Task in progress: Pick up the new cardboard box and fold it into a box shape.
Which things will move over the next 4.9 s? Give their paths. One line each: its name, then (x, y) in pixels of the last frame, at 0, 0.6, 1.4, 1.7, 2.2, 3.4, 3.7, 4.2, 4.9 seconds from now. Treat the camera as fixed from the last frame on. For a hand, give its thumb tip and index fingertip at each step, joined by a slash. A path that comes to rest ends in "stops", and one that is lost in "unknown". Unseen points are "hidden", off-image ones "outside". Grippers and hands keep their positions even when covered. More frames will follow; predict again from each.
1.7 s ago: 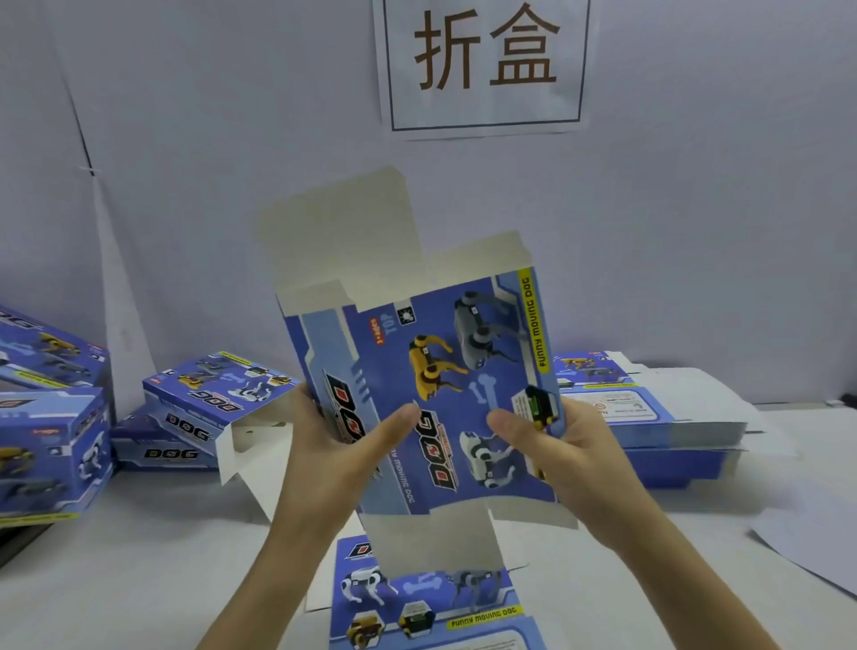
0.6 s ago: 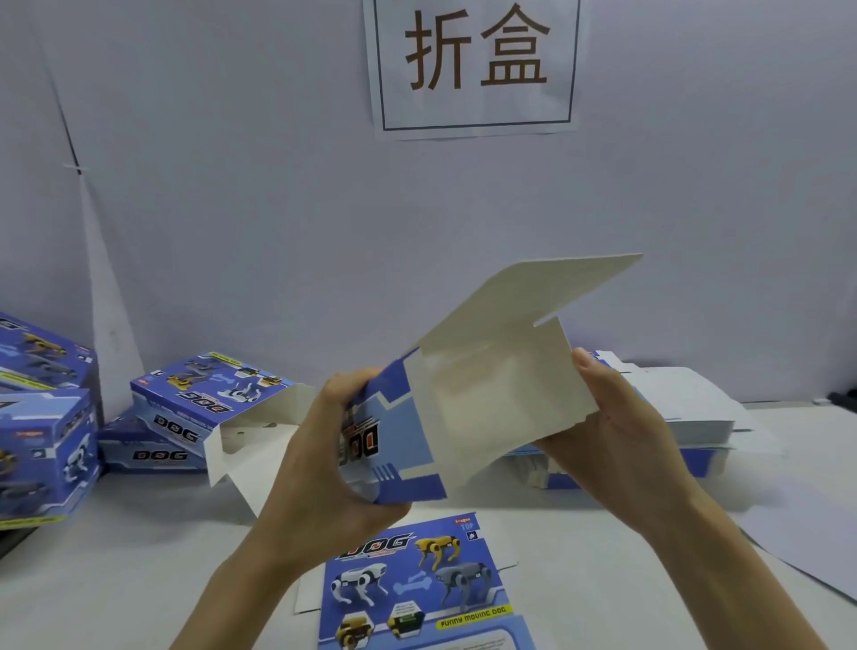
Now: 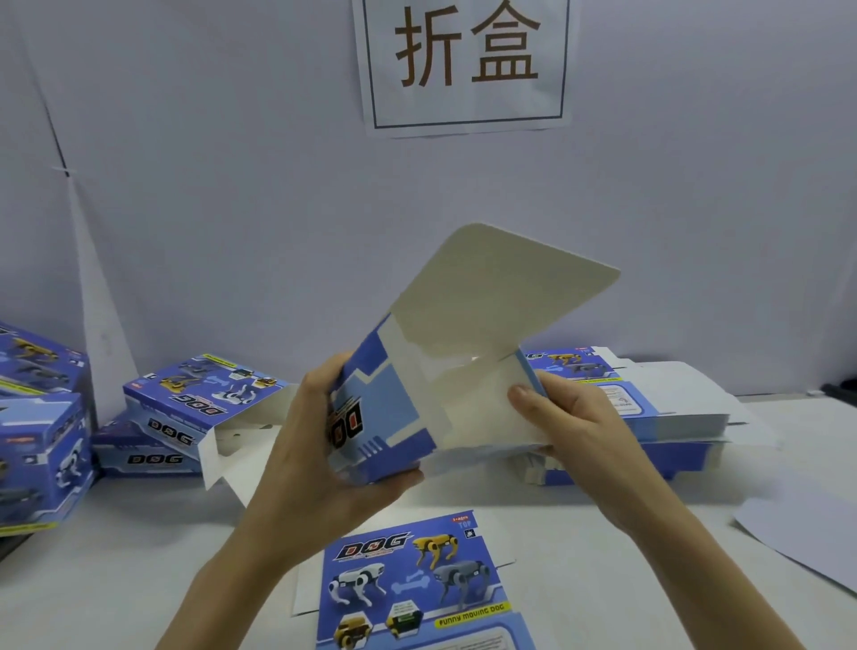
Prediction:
blue robot dog cardboard box: (426, 399) (441, 410) (430, 433) (412, 447) (428, 397) (366, 410) (380, 420) (392, 422) (382, 426)
left hand: (430, 487)/(373, 354) (319, 418)/(368, 338) (386, 408)/(392, 385) (324, 404)/(333, 432) (470, 502)/(355, 322) (421, 499)/(369, 326) (441, 511)/(390, 342) (449, 517)/(393, 348) (457, 499)/(399, 348)
right hand: (504, 385)/(491, 404) (481, 463)/(492, 363) (472, 496)/(473, 374) (458, 519)/(460, 388) (437, 459)/(471, 381) (549, 367)/(550, 352) (562, 367)/(559, 337) (569, 362)/(544, 356) (490, 383)/(476, 339)

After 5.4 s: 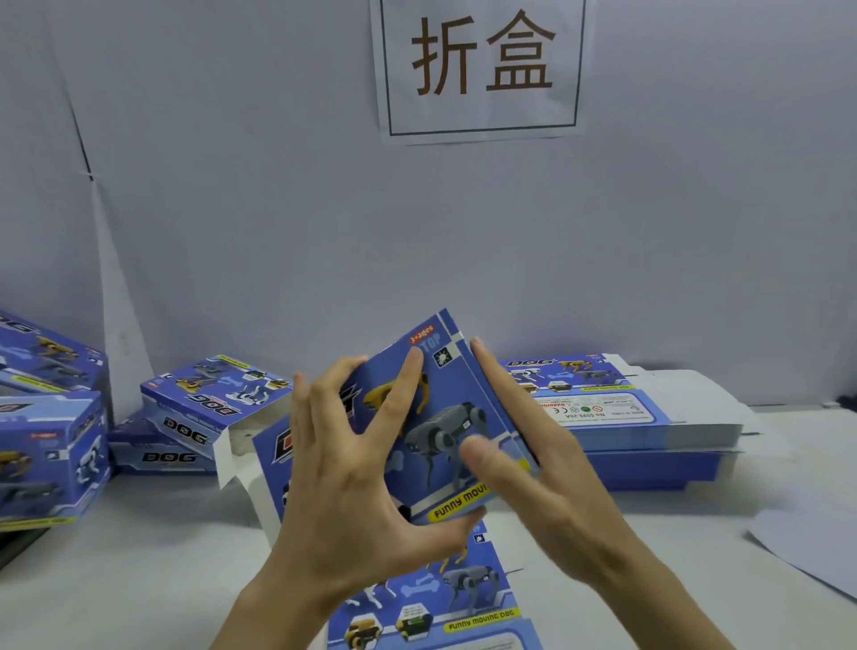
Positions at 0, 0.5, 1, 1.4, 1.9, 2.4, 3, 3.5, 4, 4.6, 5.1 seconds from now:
blue robot dog cardboard box: (398, 429) (395, 442) (454, 341) (395, 370) (446, 396) (437, 432) (439, 424) (443, 435) (428, 440) (422, 399) (413, 424)
left hand: (473, 499)/(410, 342) (473, 529)/(432, 353) (442, 424)/(323, 336) (410, 431)/(367, 383) (411, 467)/(366, 363) (419, 477)/(410, 378) (409, 447)/(394, 398) (321, 382)/(338, 382) (327, 387)/(324, 390) (495, 499)/(338, 338) (420, 513)/(362, 343)
right hand: (466, 441)/(469, 335) (451, 471)/(472, 343) (502, 422)/(574, 331) (500, 413)/(547, 333) (544, 376)/(517, 379) (524, 392)/(511, 416) (480, 479)/(474, 386) (491, 499)/(504, 392) (468, 507)/(484, 408) (411, 504)/(467, 410) (578, 357)/(549, 358)

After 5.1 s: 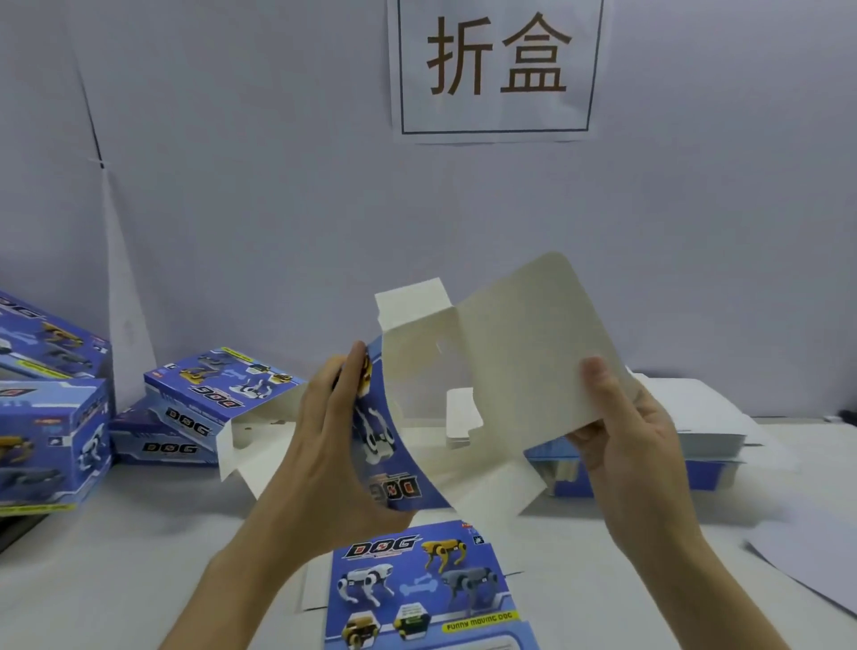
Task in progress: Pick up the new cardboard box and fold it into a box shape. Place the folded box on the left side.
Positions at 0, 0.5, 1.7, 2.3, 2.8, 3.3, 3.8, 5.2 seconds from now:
blue robot dog cardboard box: (422, 422) (429, 433) (425, 434) (430, 411) outside (63, 243) stops
blue robot dog cardboard box: (420, 599) (420, 599) (420, 599) (420, 599) (420, 599) (424, 591) (424, 599) (471, 398)
left hand: (423, 512)/(372, 340) (433, 515)/(388, 335) (466, 514)/(409, 359) (394, 457)/(402, 426) (195, 252)/(211, 254) (434, 617)/(423, 528) (434, 610)/(410, 525) (378, 384)/(358, 348)
right hand: (589, 362)/(559, 361) (548, 393)/(525, 383) (598, 373)/(579, 354) (462, 474)/(453, 401) (437, 468)/(435, 420) (448, 570)/(449, 554) (444, 587)/(440, 555) (514, 412)/(525, 370)

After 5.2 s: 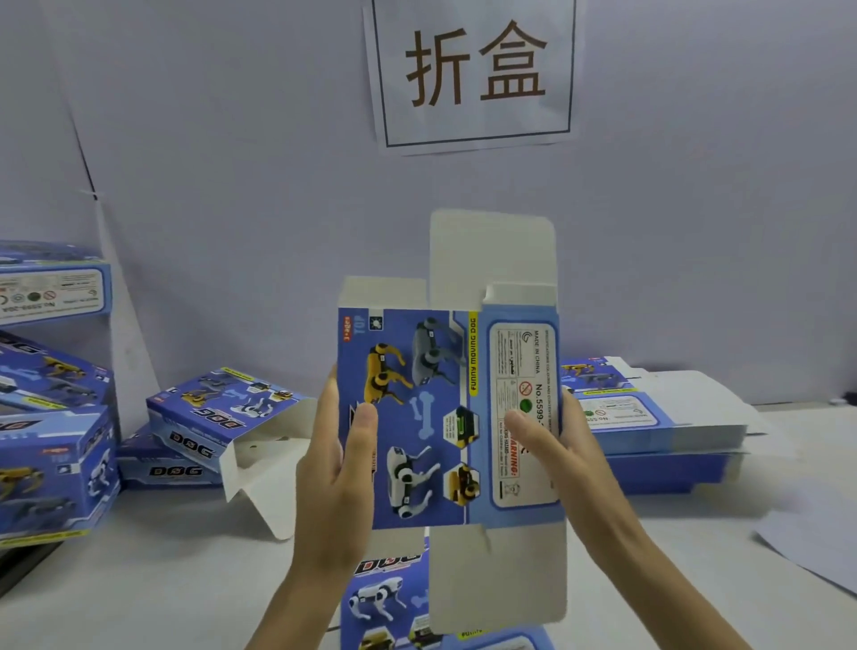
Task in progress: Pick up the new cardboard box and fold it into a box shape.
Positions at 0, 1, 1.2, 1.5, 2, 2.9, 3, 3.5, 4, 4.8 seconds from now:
blue robot dog cardboard box: (449, 415) (454, 442) (443, 436) (447, 437) (453, 442) (460, 428) (471, 435) (454, 464) (467, 429) (413, 459)
left hand: (371, 399)/(349, 365) (418, 440)/(378, 383) (390, 426)/(369, 406) (376, 421)/(371, 401) (385, 426)/(371, 400) (434, 498)/(371, 376) (447, 516)/(390, 382) (440, 515)/(424, 404) (377, 410)/(386, 385) (365, 422)/(374, 437)
right hand: (507, 419)/(518, 375) (512, 422)/(524, 459) (510, 419)/(501, 447) (518, 422)/(507, 424) (519, 422)/(510, 424) (582, 376)/(494, 371) (603, 385)/(533, 374) (522, 411)/(524, 436) (539, 420)/(531, 446) (486, 442)/(496, 483)

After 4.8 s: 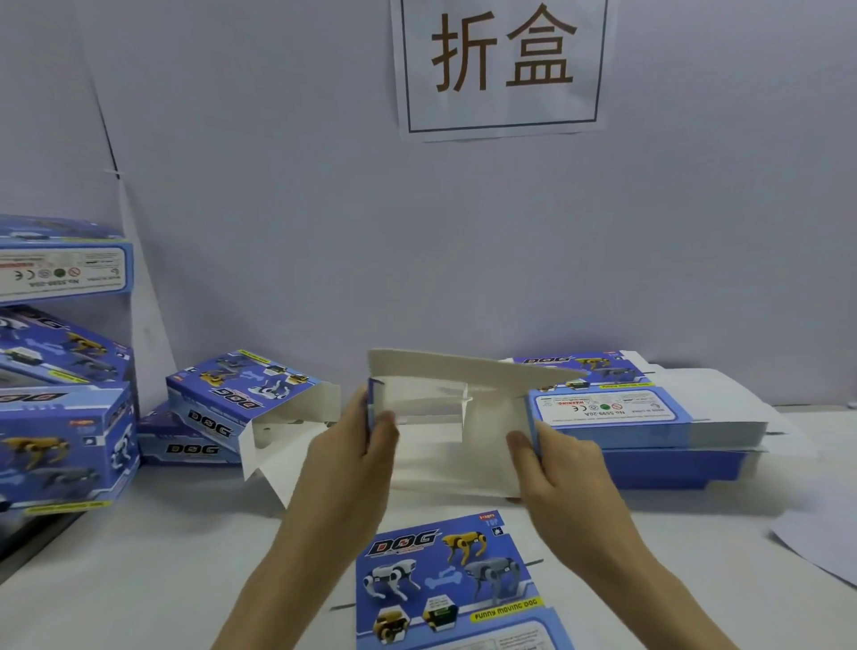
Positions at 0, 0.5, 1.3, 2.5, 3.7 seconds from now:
blue robot dog cardboard box: (453, 436) (464, 429) (491, 435) (450, 429) (445, 436)
left hand: (388, 405)/(396, 419) (431, 409)/(399, 330) (454, 393)/(434, 428) (501, 521)/(440, 347) (507, 529)/(449, 349)
right hand: (508, 428)/(519, 468) (518, 453)/(502, 434) (542, 392)/(530, 399) (607, 361)/(581, 350) (495, 461)/(491, 336)

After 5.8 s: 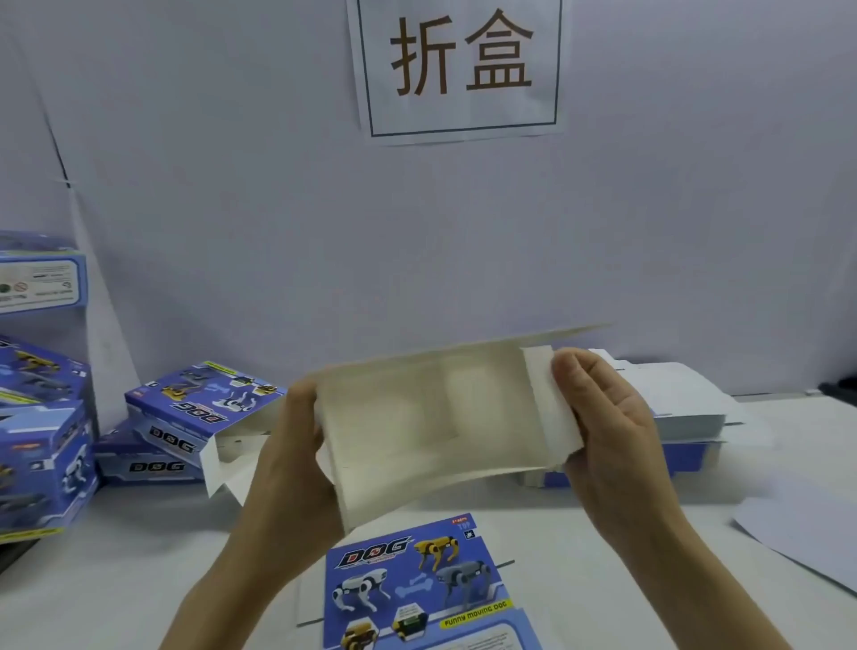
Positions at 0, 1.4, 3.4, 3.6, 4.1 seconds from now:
blue robot dog cardboard box: (442, 426) (458, 410) (423, 460) (413, 446) (420, 452)
left hand: (393, 489)/(383, 391) (436, 413)/(429, 378) (473, 502)/(421, 378) (445, 528)/(383, 356) (463, 535)/(393, 362)
right hand: (558, 369)/(537, 372) (531, 387)/(524, 370) (465, 466)/(484, 482) (522, 385)/(510, 381) (538, 370)/(575, 349)

